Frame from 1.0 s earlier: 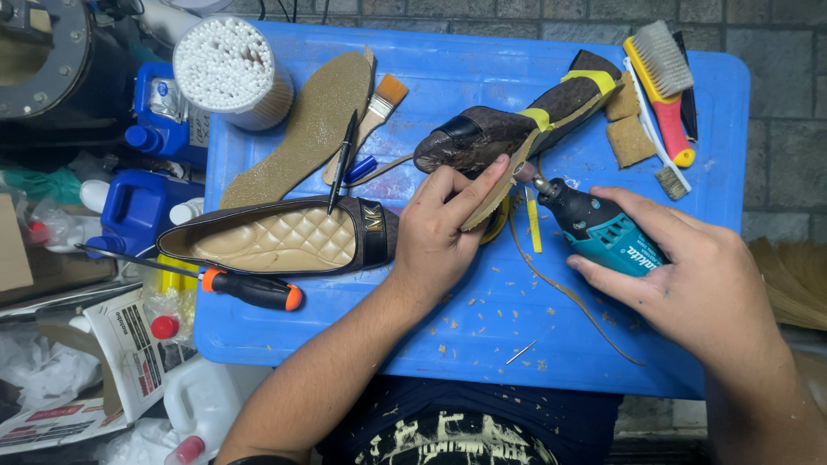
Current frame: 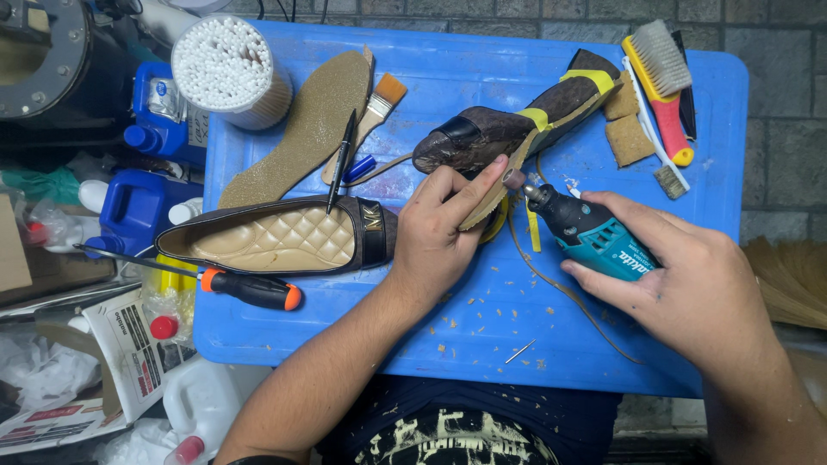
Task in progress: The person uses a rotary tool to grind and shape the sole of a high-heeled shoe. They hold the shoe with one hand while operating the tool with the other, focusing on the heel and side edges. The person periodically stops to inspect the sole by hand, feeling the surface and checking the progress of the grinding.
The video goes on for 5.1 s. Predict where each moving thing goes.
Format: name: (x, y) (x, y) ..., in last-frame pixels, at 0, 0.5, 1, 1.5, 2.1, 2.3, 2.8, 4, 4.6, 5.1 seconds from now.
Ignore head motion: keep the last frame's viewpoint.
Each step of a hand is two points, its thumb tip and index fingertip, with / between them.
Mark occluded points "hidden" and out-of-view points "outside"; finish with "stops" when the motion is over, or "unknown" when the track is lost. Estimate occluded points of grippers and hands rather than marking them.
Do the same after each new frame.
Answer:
teal Makita rotary tool: (593, 236) (587, 241) (588, 242) (578, 257) (603, 222) (591, 234) (575, 254) (631, 198) (620, 212) (617, 215)
right hand: (574, 271)/(595, 193) (569, 276)/(593, 198) (570, 280)/(593, 201) (561, 292)/(577, 215) (577, 255)/(603, 176) (572, 267)/(595, 188) (560, 289)/(576, 212) (605, 236)/(640, 162) (595, 245)/(624, 171) (594, 249)/(619, 176)

